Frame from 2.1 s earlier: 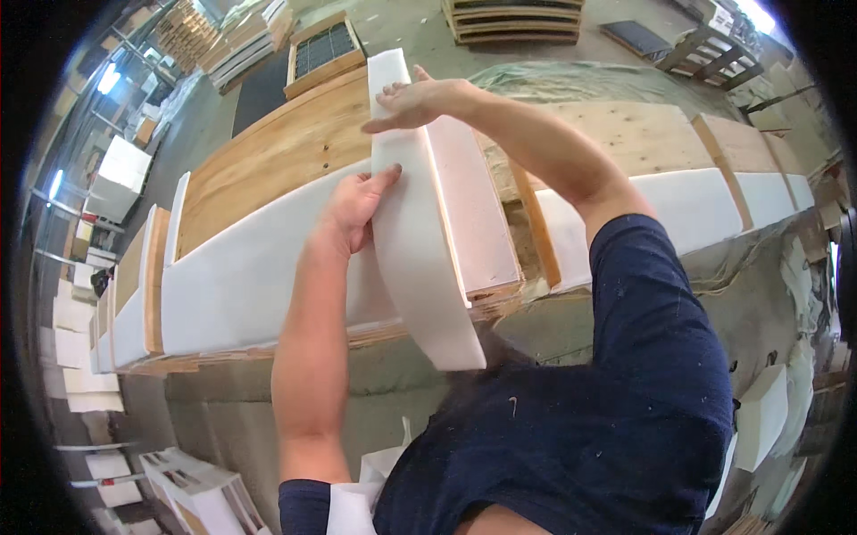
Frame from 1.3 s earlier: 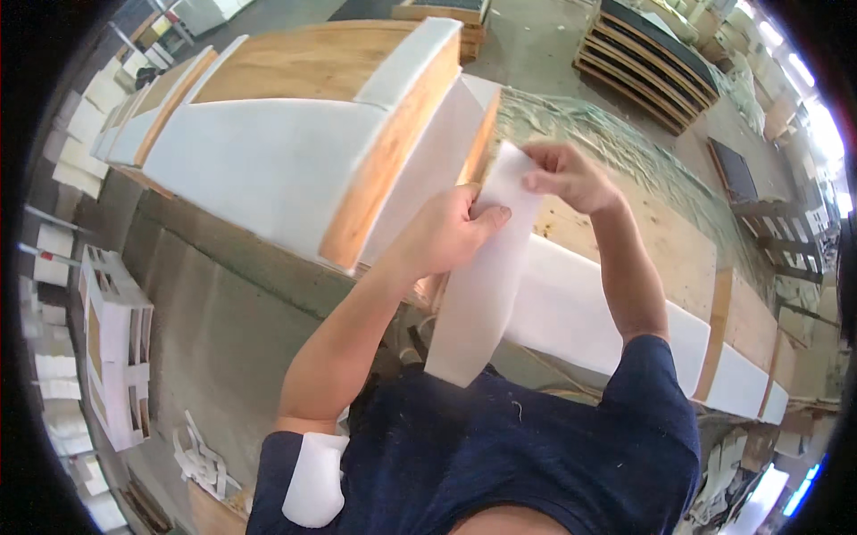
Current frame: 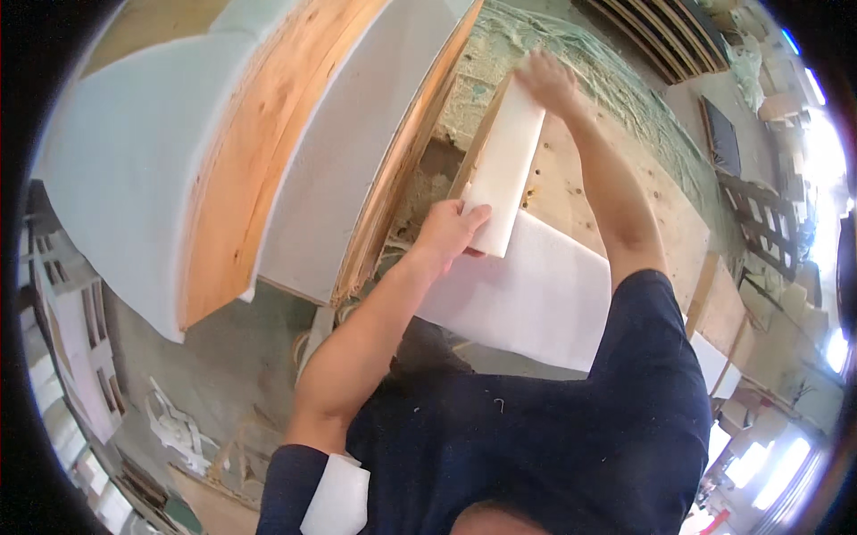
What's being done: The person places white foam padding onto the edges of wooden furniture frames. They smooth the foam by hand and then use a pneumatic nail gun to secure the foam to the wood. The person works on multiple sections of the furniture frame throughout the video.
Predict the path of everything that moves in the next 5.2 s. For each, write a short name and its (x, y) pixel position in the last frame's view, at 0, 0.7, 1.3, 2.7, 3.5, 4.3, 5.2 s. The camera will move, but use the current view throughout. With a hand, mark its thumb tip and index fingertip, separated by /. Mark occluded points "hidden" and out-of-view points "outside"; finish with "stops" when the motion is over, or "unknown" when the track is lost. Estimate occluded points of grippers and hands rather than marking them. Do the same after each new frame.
white foam strip: (503, 174) (491, 209) (485, 283) (690, 299) (665, 279) (686, 293) hidden
long white foam strip: (337, 498) (337, 498) (337, 498) (337, 498) (337, 498) (337, 498) (483, 463)
left hand: (490, 208)/(490, 216) (490, 204)/(489, 214) (500, 277)/(490, 276) (696, 333)/(687, 326) (672, 293)/(663, 286) (672, 298)/(675, 288) outside
right hand: (512, 74)/(531, 53) (473, 176)/(496, 120) (527, 144)/(535, 116) (712, 321)/(708, 311) (681, 296)/(676, 292) (682, 314)/(696, 296) outside

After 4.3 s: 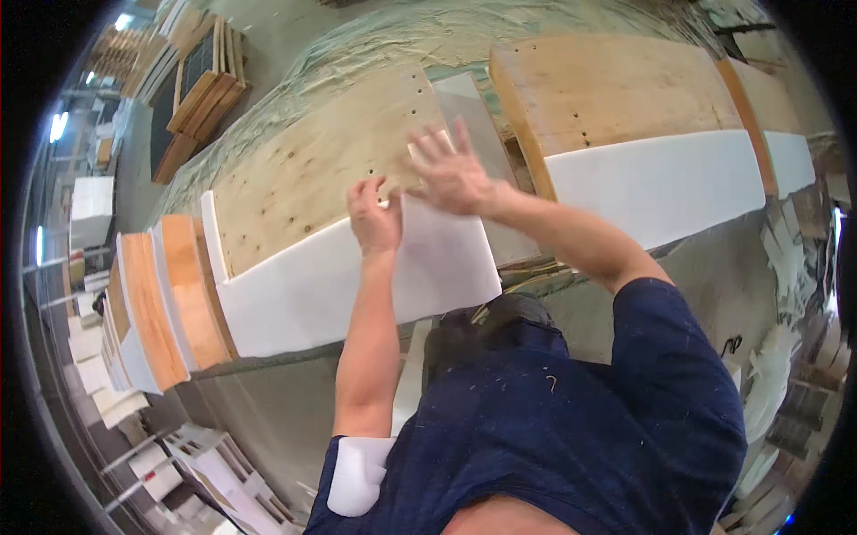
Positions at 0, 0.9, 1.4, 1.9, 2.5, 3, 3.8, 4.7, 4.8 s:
long white foam strip: (359, 475) (463, 521) (432, 532) (397, 501) (379, 506) (388, 399) (411, 200) (422, 187) (416, 181)
left hand: (394, 190)/(382, 180) outside outside (498, 488)/(481, 482) (404, 524)/(376, 508) (417, 451)/(400, 418) (387, 178)/(398, 181) (405, 149)/(414, 160) (401, 148)/(410, 158)
right hand: (415, 191)/(402, 156) outside outside outside/(308, 518) (405, 517)/(375, 483) (360, 404)/(351, 388) (366, 67)/(376, 69) (394, 67)/(398, 66) (388, 61)/(390, 61)

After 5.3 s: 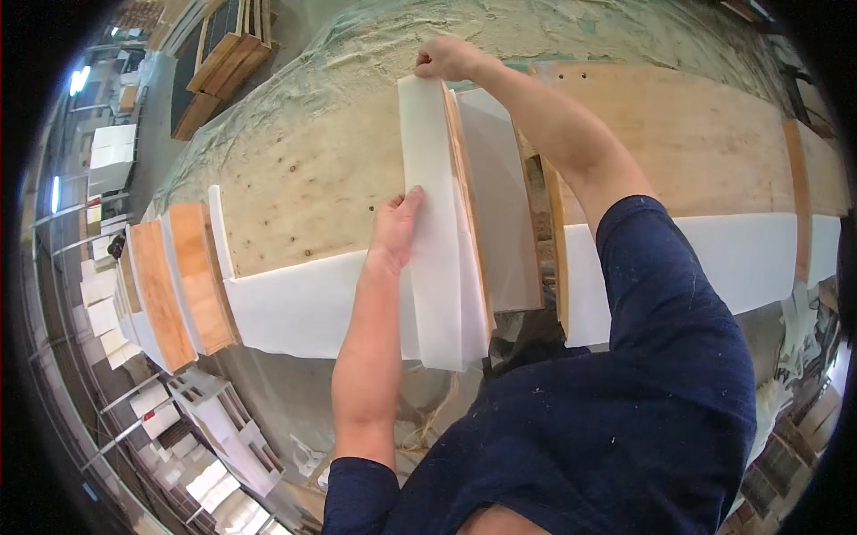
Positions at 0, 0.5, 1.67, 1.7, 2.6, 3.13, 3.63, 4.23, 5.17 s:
long white foam strip: (434, 221) (439, 231) (570, 376) (581, 364) (584, 206) (597, 248) (611, 262) (626, 415) (783, 213)
left hand: (421, 187)/(426, 197) (425, 188)/(430, 201) (546, 431)/(550, 414) (557, 425)/(561, 408) (592, 252)/(593, 250) (597, 244)/(598, 246) (623, 251)/(610, 256) (624, 414)/(622, 405) (791, 262)/(787, 261)
right hand: (418, 74)/(420, 67) (408, 167)/(403, 110) (621, 274)/(612, 239) (647, 218)/(636, 177) (542, 51)/(544, 43) (569, 189)/(559, 130) (562, 204)/(552, 142) (654, 404)/(649, 381) (772, 93)/(763, 86)

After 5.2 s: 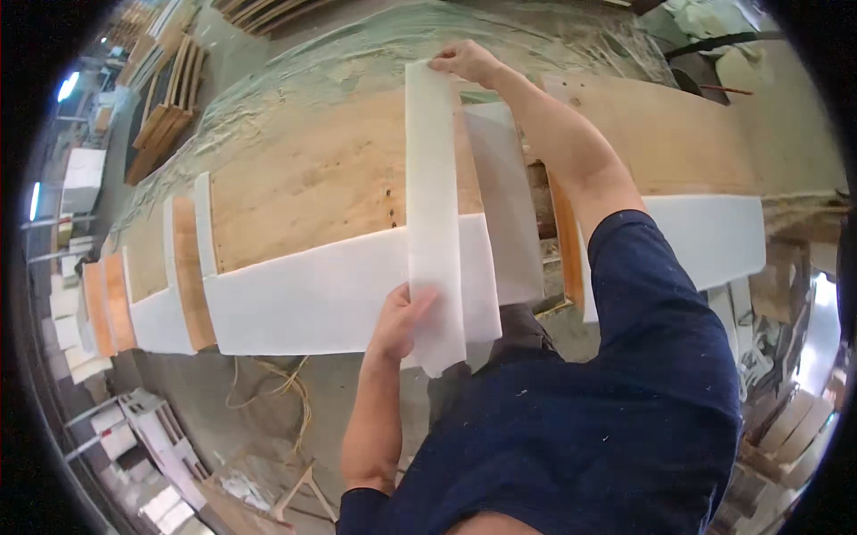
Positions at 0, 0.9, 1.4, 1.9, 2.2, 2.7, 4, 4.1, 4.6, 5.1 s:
long white foam strip: (433, 221) (458, 214) (464, 237) (553, 340) (563, 368) (610, 208) (600, 228) (601, 230) (675, 300) (694, 345)
left hand: (432, 288)/(440, 287) (463, 268)/(467, 273) (464, 243)/(469, 251) (555, 351)/(543, 349) (561, 395)/(560, 386) (624, 249)/(623, 249) (595, 207)/(596, 215) (595, 207)/(597, 216) (682, 282)/(666, 276) (694, 351)/(689, 341)
right hand: (426, 63)/(432, 62) (422, 129)/(423, 85) (436, 207)/(426, 153) (461, 231)/(455, 187) (579, 331)/(568, 314) (567, 65)/(562, 63) (570, 184)/(557, 133) (568, 189)/(557, 137) (593, 183)/(584, 140) (710, 336)/(701, 331)

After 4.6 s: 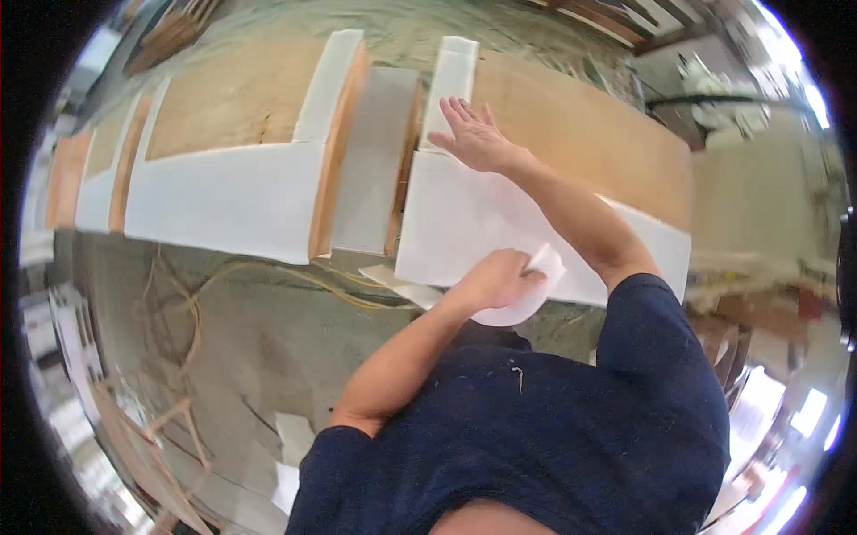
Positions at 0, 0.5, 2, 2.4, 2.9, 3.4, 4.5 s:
long white foam strip: (520, 297) (472, 308) (574, 212) (574, 221) (583, 226) (595, 242) (603, 316)
left hand: (530, 277)/(517, 269) (530, 364)/(529, 352) (674, 240)/(666, 245) (670, 238)/(661, 245) (671, 236)/(661, 244) (674, 244)/(662, 247) (660, 333)/(647, 320)
right hand: (437, 141)/(451, 106) (558, 354)/(550, 345) (668, 123)/(663, 119) (668, 126)/(663, 117) (662, 189)/(666, 160) unknown

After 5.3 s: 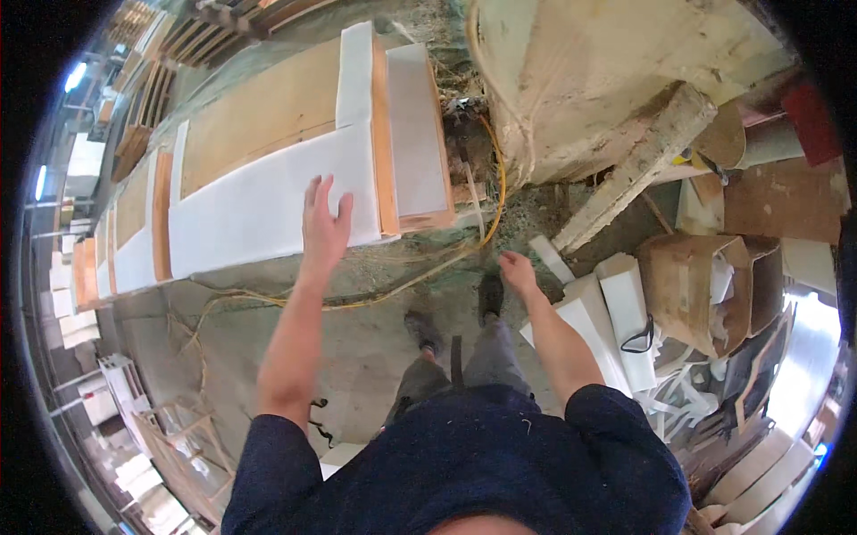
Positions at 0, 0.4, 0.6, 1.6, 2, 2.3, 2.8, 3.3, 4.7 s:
metal pneumatic gun: (463, 114) (463, 114) (449, 111) (460, 256) outside outside (519, 382) (525, 191) (570, 212)
yellow and white air hoses: (428, 274) (428, 274) (428, 274) (435, 295) (420, 492) (441, 427) (448, 395) (457, 377) (478, 373)
left hand: (346, 196)/(329, 177) (351, 171)/(332, 147) (352, 181)/(331, 156) (365, 257)/(359, 233) (435, 385)/(440, 353) (368, 429)/(362, 414) (372, 446)/(362, 438) (407, 440)/(395, 443) (416, 434)/(400, 437)
right hand: (500, 258)/(504, 255) (476, 165)/(481, 160) (462, 137)/(468, 128) (486, 265)/(497, 251) outside outside/(744, 512) (498, 308)/(499, 291) (487, 167)/(491, 171) (525, 202)/(526, 197)

